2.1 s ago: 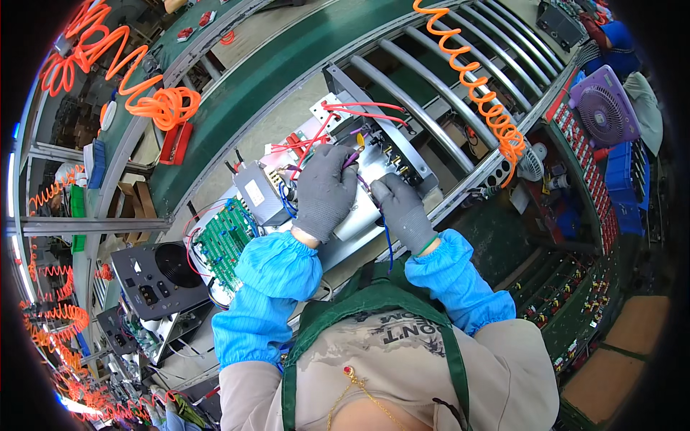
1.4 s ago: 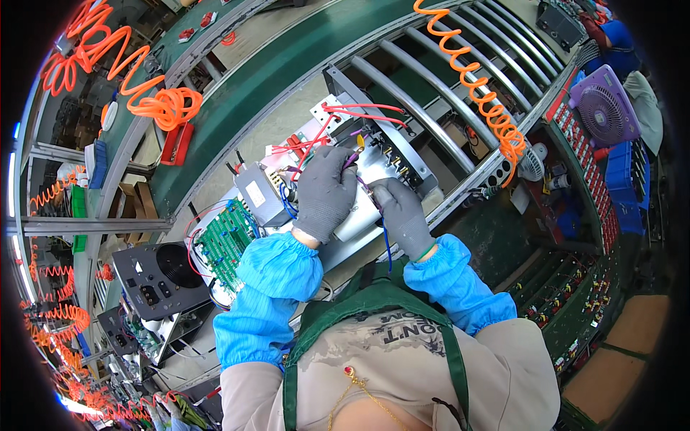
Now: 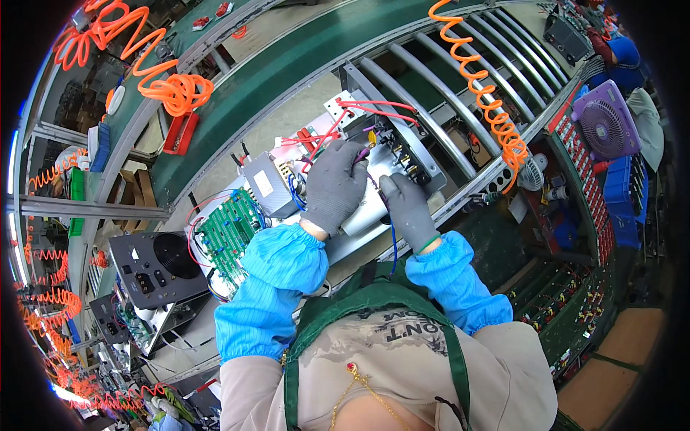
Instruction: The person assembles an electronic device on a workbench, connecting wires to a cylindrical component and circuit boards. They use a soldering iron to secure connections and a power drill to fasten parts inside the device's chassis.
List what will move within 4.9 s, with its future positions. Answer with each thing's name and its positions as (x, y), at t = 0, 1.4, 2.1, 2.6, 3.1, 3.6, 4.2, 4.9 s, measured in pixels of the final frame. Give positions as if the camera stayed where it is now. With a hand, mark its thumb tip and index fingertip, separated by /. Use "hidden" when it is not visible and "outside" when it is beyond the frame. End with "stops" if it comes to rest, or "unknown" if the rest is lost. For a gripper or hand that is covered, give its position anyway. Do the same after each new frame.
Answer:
red wire with purple terminal: hidden (281, 194) (292, 303) (287, 299) (302, 222) (310, 230) (316, 227) hidden
blue wire with terminal: hidden (331, 169) (335, 180) (338, 184) (324, 173) (291, 194) (310, 214) (295, 193)
right hand: (385, 181)/(384, 186) (347, 100)/(326, 99) (323, 183)/(305, 181) (323, 186)/(300, 175) (326, 169)/(304, 171) (323, 200)/(314, 200) (324, 199)/(316, 198) (328, 198)/(328, 202)

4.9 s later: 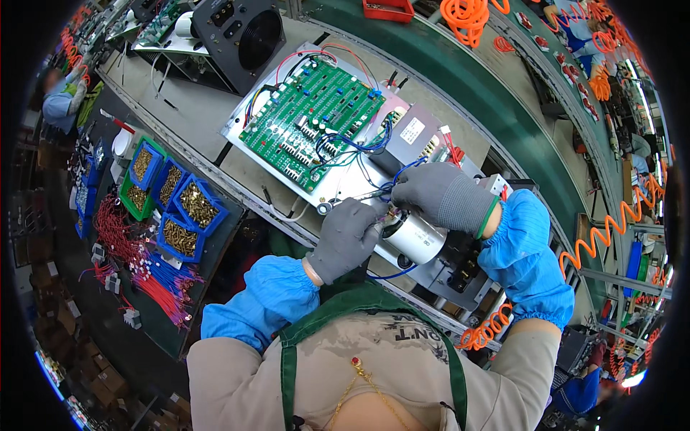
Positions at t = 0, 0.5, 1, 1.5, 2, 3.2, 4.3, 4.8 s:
left hand: (378, 225)/(384, 208) (373, 227)/(388, 209) (389, 210)/(386, 214) (388, 209)/(391, 206) (388, 210)/(391, 189) (389, 209)/(392, 200) stops

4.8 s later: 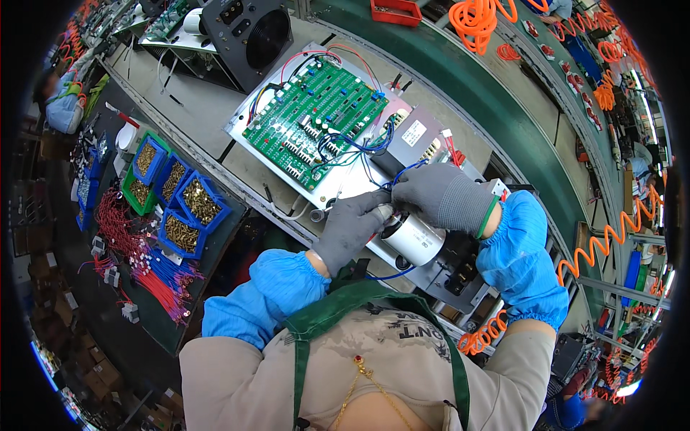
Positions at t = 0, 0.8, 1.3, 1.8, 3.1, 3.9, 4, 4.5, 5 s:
black pneumatic screwdriver: hidden hidden hidden hidden (469, 147) (407, 156) (409, 152) (399, 152) (436, 151)
red wire with purple terminal: hidden hidden (370, 239) (399, 212) stops
blue wire with terminal: (409, 168) (408, 168) (407, 170) (456, 210) stops
left hand: (388, 212)/(394, 200) (386, 213)/(390, 202) (386, 214)/(387, 204) (346, 193)/(356, 185) (381, 215)/(374, 185) (380, 233)/(385, 216) (380, 234)/(385, 217) (380, 234)/(384, 218) (377, 206)/(361, 146)
right hand: (410, 206)/(404, 201) (410, 204)/(404, 200) (412, 209)/(405, 203) (494, 12)/(496, 7) (421, 188)/(429, 128) (368, 195)/(368, 163) (364, 192)/(365, 156) (364, 187)/(366, 154) (401, 202)/(392, 138)

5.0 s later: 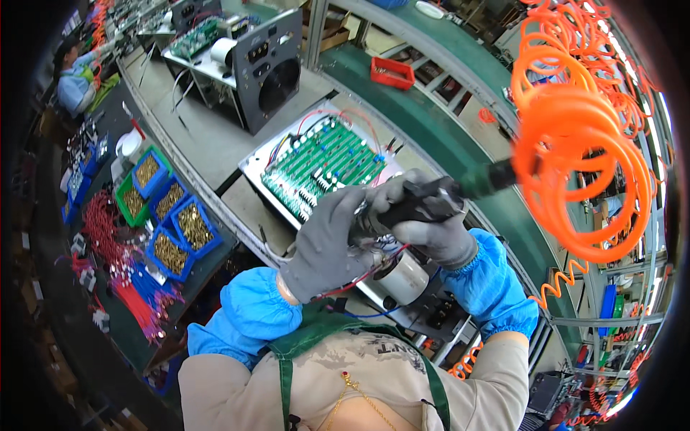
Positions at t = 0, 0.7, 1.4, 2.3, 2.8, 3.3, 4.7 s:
black pneumatic screwdriver: (426, 203) (456, 126) (471, 61) hidden hidden hidden hidden
metal ratchet wrench: (339, 252) (339, 252) (339, 252) (369, 307) (405, 326) (382, 313) (383, 319)
left hand: (373, 247)/(366, 196) (409, 80)/(426, 70) (272, 179)/(275, 172) (348, 310)/(347, 310) (418, 281)/(434, 292) (435, 297)/(433, 292) (445, 307)/(422, 297)
right hand: (399, 240)/(397, 191) (472, 177)/(478, 113) (477, 105)/(478, 94) (401, 324)/(406, 301) (407, 348)/(413, 337) (377, 333)/(389, 326) (386, 329)/(368, 332)

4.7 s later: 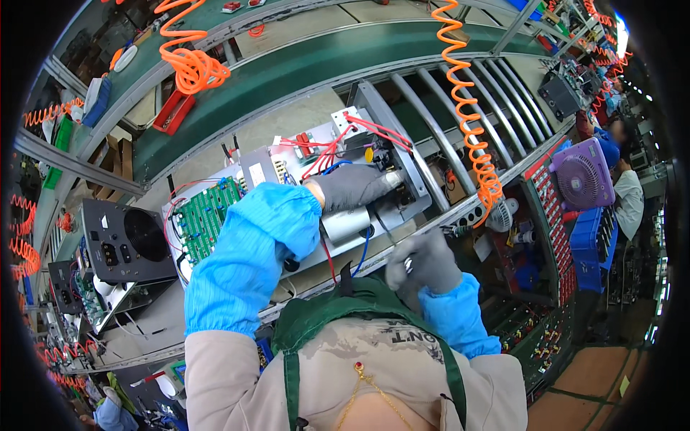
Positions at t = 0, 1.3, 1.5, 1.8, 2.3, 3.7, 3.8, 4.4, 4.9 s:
metal ratchet wrench: (388, 235) (374, 226) (374, 225) (387, 229) (370, 232) (382, 236) (375, 226) (371, 228) (379, 234)
right hand: (391, 249)/(387, 263) (378, 253)/(378, 264) (383, 248)/(376, 264) (387, 251)/(375, 256) (372, 259)/(370, 262) (398, 235)/(385, 260) (389, 241)/(385, 256) (371, 245)/(375, 254) (389, 243)/(387, 265)

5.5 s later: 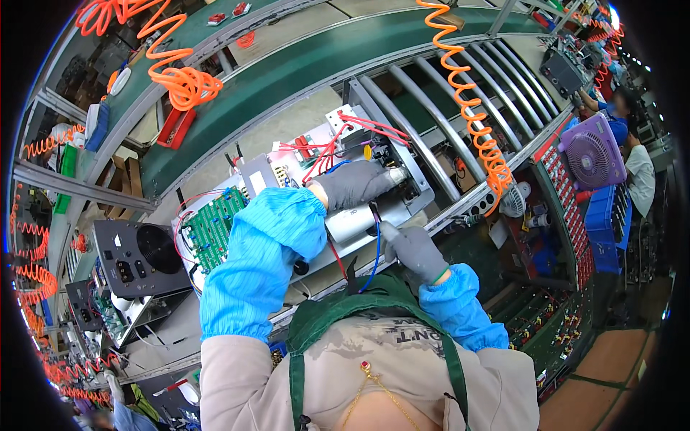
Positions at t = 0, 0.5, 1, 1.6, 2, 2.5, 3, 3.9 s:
metal ratchet wrench: (378, 220) (382, 225) (382, 228) (376, 219) (379, 222) (380, 228) (384, 230) (394, 233)
right hand: (383, 229)/(391, 257) (379, 240)/(390, 254) (385, 243)/(387, 250) (374, 231)/(389, 249) (378, 247)/(382, 247) (397, 261)/(391, 251) (399, 267)/(391, 251) (408, 264)/(398, 246)

